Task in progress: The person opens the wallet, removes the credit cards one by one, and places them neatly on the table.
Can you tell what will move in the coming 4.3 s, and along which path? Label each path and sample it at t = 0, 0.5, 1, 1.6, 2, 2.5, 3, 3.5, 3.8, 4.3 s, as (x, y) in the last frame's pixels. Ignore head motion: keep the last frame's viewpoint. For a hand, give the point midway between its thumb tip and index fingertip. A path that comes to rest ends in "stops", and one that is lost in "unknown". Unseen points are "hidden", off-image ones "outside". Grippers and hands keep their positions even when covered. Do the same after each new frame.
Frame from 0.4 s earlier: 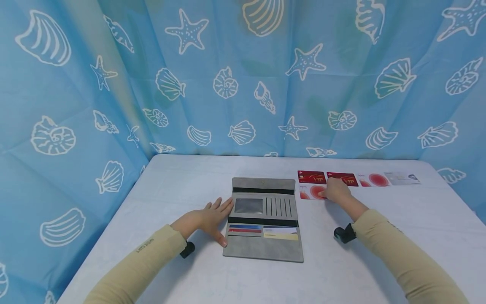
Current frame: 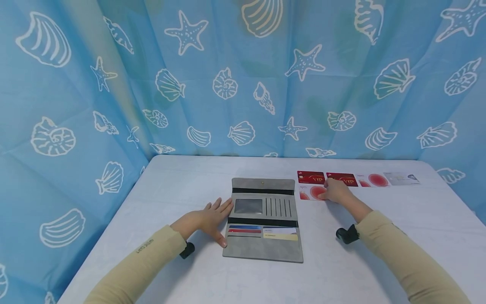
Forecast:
right hand: (322, 191) (323, 189) (319, 197) (301, 218) (295, 230) (295, 234) (296, 234) (296, 233) (296, 232) (294, 227)

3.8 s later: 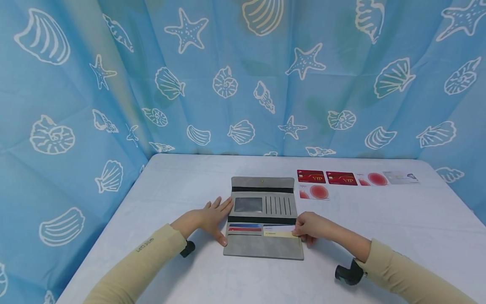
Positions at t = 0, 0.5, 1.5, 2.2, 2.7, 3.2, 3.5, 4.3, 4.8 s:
silver VIP card: (279, 228) (280, 228) (280, 222) (282, 209) (291, 198) (305, 188) (314, 182) (341, 178) (349, 182)
right hand: (295, 230) (294, 226) (293, 213) (295, 202) (304, 189) (318, 180) (328, 176) (354, 173) (362, 177)

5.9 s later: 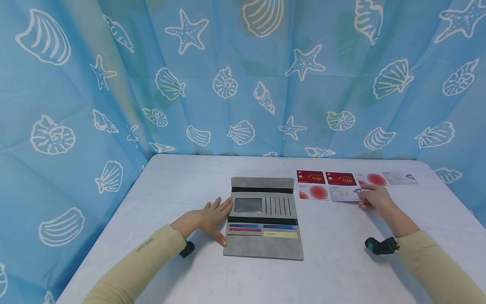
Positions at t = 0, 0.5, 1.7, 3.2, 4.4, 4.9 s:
right hand: (358, 187) (357, 192) (353, 195) (327, 200) (297, 232) (295, 232)

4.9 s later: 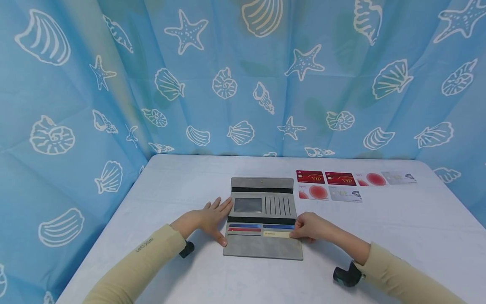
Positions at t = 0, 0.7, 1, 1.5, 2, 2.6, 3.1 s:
gold VIP card: (279, 234) (280, 233) (280, 230) (280, 227) (280, 227) (288, 214) (309, 201)
right hand: (294, 232) (294, 230) (294, 225) (294, 219) (294, 225) (301, 210) (320, 195)

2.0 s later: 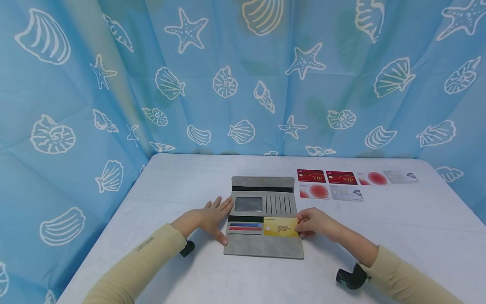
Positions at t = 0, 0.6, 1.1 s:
gold VIP card: (281, 226) (288, 214) (309, 201)
right hand: (295, 225) (302, 209) (321, 195)

